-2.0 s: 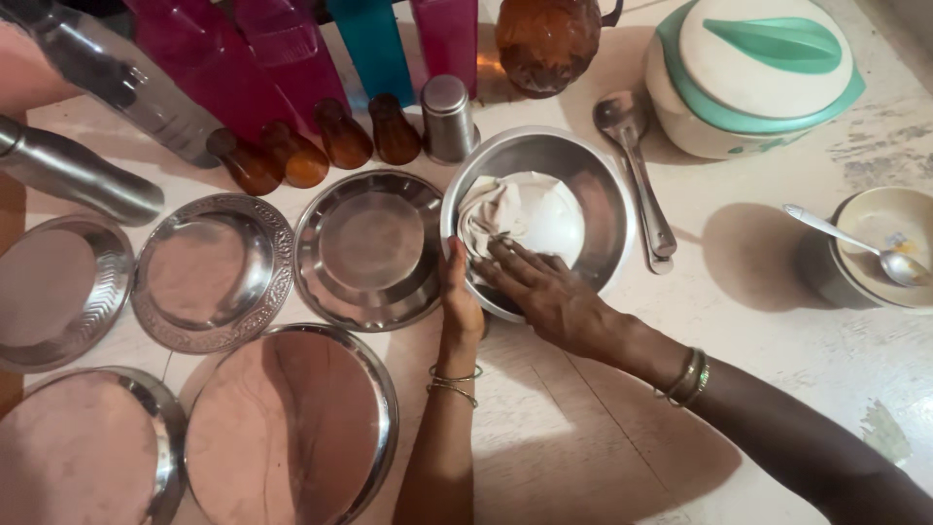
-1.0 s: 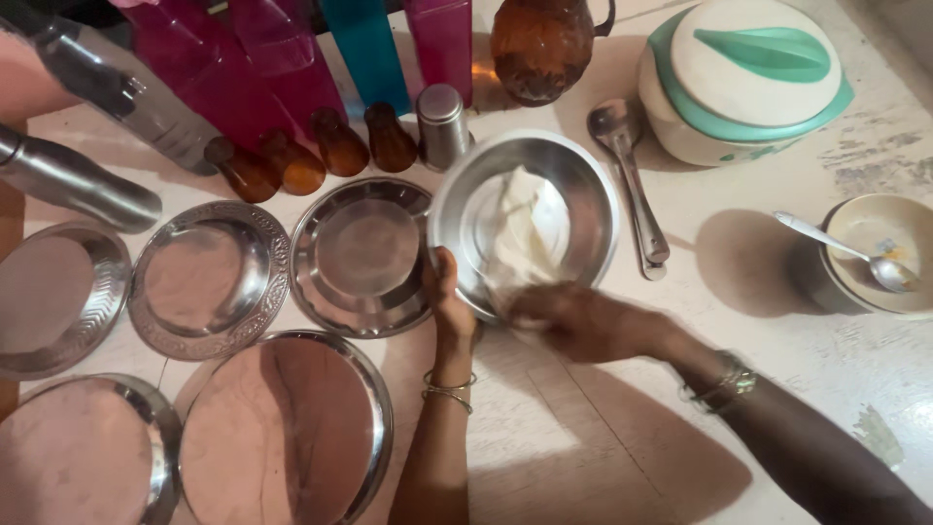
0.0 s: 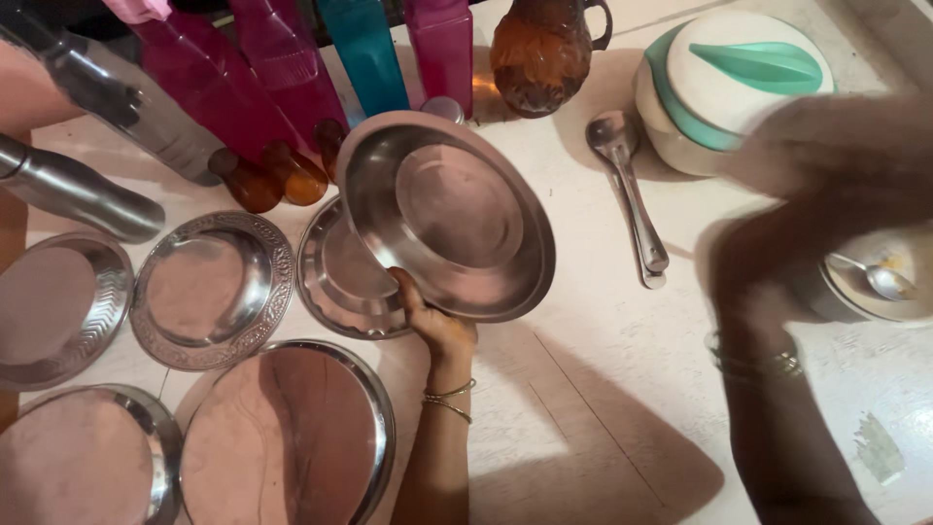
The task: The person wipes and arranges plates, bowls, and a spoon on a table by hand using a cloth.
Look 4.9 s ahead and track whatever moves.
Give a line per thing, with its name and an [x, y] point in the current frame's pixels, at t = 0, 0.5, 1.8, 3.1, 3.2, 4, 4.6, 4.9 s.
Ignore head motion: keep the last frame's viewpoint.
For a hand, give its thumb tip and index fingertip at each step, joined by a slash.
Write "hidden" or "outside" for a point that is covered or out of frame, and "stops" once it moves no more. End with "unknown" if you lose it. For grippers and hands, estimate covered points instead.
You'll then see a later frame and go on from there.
deep steel bowl: [446, 216] [517, 224] [536, 250] [529, 218] stops
white cloth: [816, 146] [822, 95] [607, 242] [613, 227] [615, 227] [613, 227] [556, 384] [571, 369]
left hand: [393, 277]/[410, 250] [436, 270]/[456, 268] [446, 257]/[451, 235] [480, 276]/[470, 248] [484, 278]/[468, 247] [477, 287]/[468, 247] [487, 283]/[482, 247] [487, 283]/[473, 244]
right hand: [667, 175]/[648, 174] [735, 131]/[713, 121] [581, 322]/[563, 322] [577, 322]/[553, 289] [577, 314]/[553, 286] [564, 308]/[548, 287] [536, 370]/[525, 337] [447, 180]/[440, 131]

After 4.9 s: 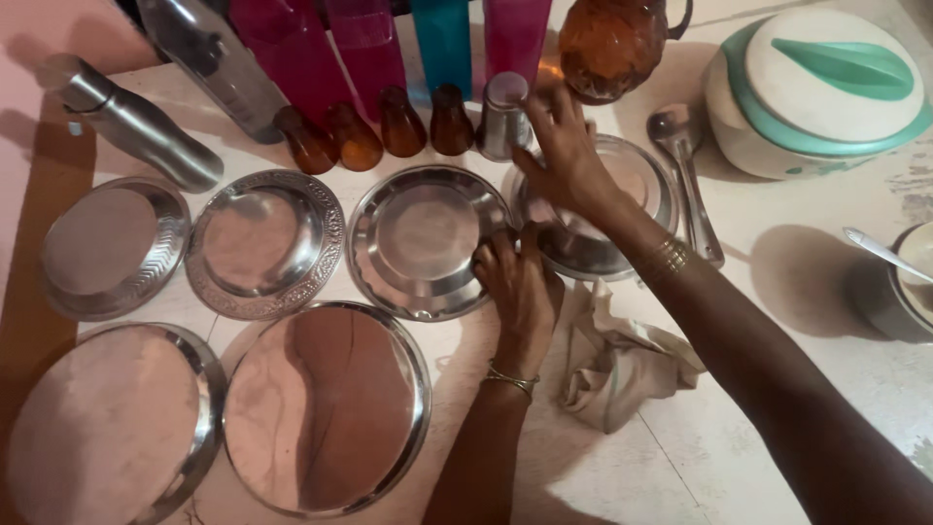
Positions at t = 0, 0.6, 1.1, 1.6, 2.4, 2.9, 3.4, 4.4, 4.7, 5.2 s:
small amber cup: [353, 136] [353, 136] [353, 136] [353, 136] [353, 136] [353, 136] [346, 149] [268, 142] stops
small amber cup: [305, 140] [305, 140] [305, 140] [305, 140] [305, 140] [305, 140] [305, 140] [276, 122] [256, 124] [256, 124]
steel plate with ornate embossed rim: [264, 244] [264, 244] [264, 244] [264, 244] [264, 244] [264, 244] [264, 244] [264, 244] [264, 244] [260, 265]
left hand: [542, 264]/[534, 222] [538, 258]/[532, 236] [543, 252]/[538, 239] [540, 248]/[533, 239] [530, 257]/[530, 239] [540, 244]/[533, 222] [549, 243]/[538, 218] [547, 239]/[529, 209] [551, 239]/[533, 209] [543, 239]/[529, 203]
right hand: [514, 154]/[516, 102] [507, 127]/[497, 80] [431, 100]/[419, 81] [448, 125]/[435, 103] [385, 119]/[376, 107] [377, 116]/[371, 98] [325, 127]/[323, 122] [271, 118]/[250, 96] [206, 209]/[170, 179] [240, 285]/[211, 245]

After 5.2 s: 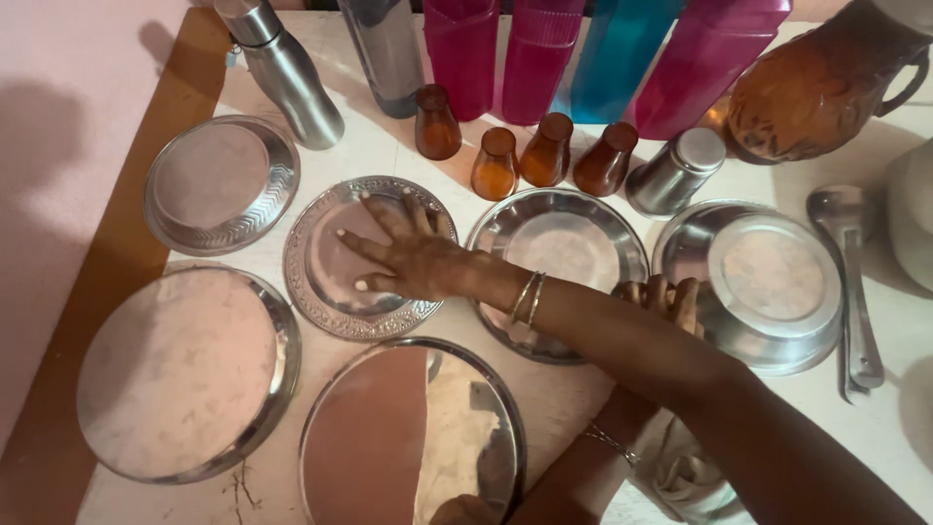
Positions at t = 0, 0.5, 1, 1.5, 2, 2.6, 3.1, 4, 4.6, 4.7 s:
steel tumbler: [676, 171] [676, 171] [676, 171] [676, 171] [683, 188] [673, 185] [689, 187] [729, 172] stops
small amber cup: [605, 160] [605, 160] [605, 160] [605, 160] [605, 160] [634, 160] [627, 148] stops
small amber cup: [494, 163] [494, 163] [494, 163] [502, 167] [527, 165] [527, 165] [527, 165] [518, 162] [520, 154] [520, 154]
small amber cup: [436, 122] [429, 144] [445, 165] [458, 167] stops
left hand: [697, 324]/[693, 280] [695, 319]/[692, 279] [695, 313]/[689, 274] [693, 311]/[686, 273] [657, 304]/[642, 241] [657, 301]/[640, 250] [656, 302]/[647, 258] [652, 291]/[645, 260] [662, 287]/[634, 259] [660, 286]/[633, 258]
right hand: [360, 286]/[338, 233] [426, 132]/[422, 102] [437, 159]/[432, 128] [494, 153]/[481, 128] [689, 177]/[684, 151] [658, 168]/[646, 132] [673, 174]/[672, 119] [533, 164]/[510, 139] [475, 173]/[439, 143] [477, 169]/[439, 138]

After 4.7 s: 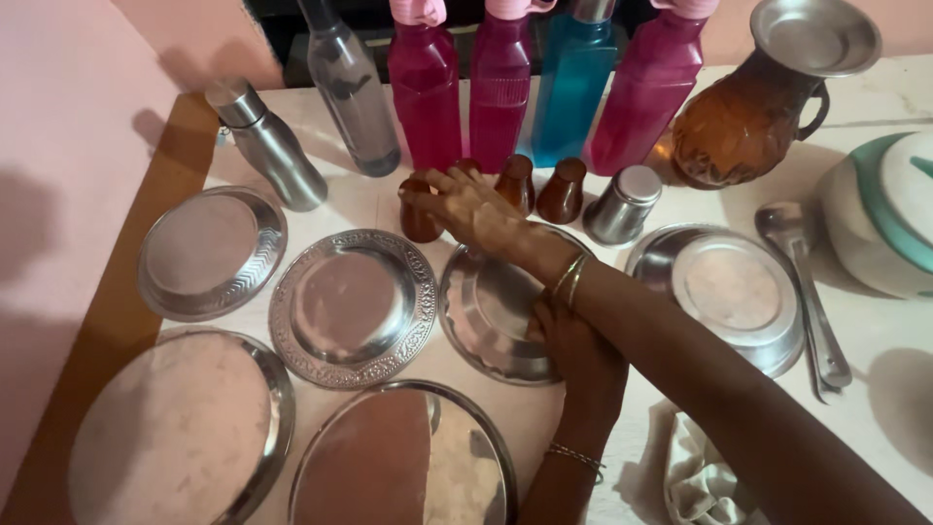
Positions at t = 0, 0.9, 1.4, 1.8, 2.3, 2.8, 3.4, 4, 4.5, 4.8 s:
steel tumbler: [622, 204] [622, 204] [622, 204] [622, 204] [622, 204] [609, 220] [616, 212] stops
small amber cup: [513, 185] [511, 164] [511, 197] stops
left hand: [613, 309]/[586, 286] [601, 281]/[590, 247] [602, 316]/[593, 281] [629, 321]/[612, 275] [613, 318]/[594, 273] [600, 309]/[593, 277] [590, 297]/[548, 269] [590, 304]/[564, 273] [578, 311]/[562, 282] [570, 357]/[525, 321]
right hand: [439, 219]/[402, 195] [526, 138]/[524, 138] [517, 180]/[519, 173] [519, 196]/[521, 182] [569, 190]/[569, 181] [604, 185]/[616, 155] [560, 306]/[536, 273] [562, 313]/[565, 279] [546, 325]/[539, 286] [541, 335]/[534, 293]

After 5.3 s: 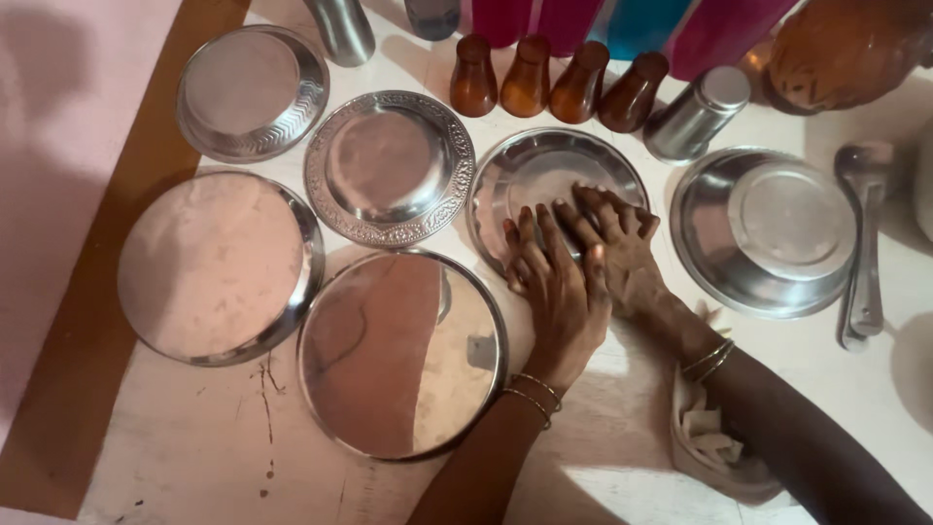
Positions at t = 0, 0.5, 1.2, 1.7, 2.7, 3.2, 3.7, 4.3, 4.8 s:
steel plate with fluted rim: [558, 211] [530, 218] [537, 215] [556, 218] [563, 205] [577, 205] [584, 197] stops
steel plate with ornate embossed rim: [389, 168] [389, 168] [372, 167] [363, 172] [396, 178] [400, 174] [391, 179] stops
left hand: [603, 248]/[545, 207] [580, 250]/[532, 203] [569, 265]/[506, 221] [597, 272]/[535, 229] [591, 274]/[526, 228] [602, 273]/[536, 222] [607, 279]/[546, 223] [601, 273]/[537, 225] [602, 271]/[534, 223]
right hand: [571, 254]/[566, 197] [586, 176]/[560, 157] [431, 190]/[406, 158] [438, 201]/[411, 153] [414, 214]/[384, 176] [487, 198]/[481, 134] [490, 198]/[477, 157] [363, 193]/[333, 162] [366, 173]/[342, 151]

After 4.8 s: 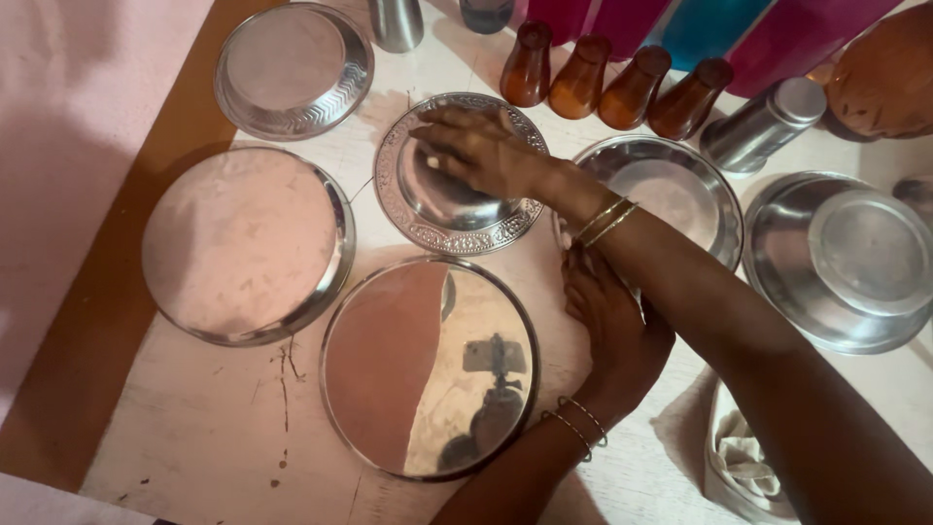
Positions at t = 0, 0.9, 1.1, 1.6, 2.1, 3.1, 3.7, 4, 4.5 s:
steel plate with chevron rim: [294, 71] [291, 62] [302, 76] [299, 94] [307, 106] [309, 110] [321, 117] stops
large dull steel plate: [248, 245] [248, 245] [248, 245] [241, 260] [237, 271] [239, 284] stops
right hand: [431, 163]/[409, 140] [377, 131]/[334, 117] [384, 140]/[340, 129] [385, 151]/[343, 145] [379, 181]/[363, 152] [391, 184]/[367, 157] [470, 161]/[449, 132] [648, 233]/[643, 185] [648, 288]/[657, 215]

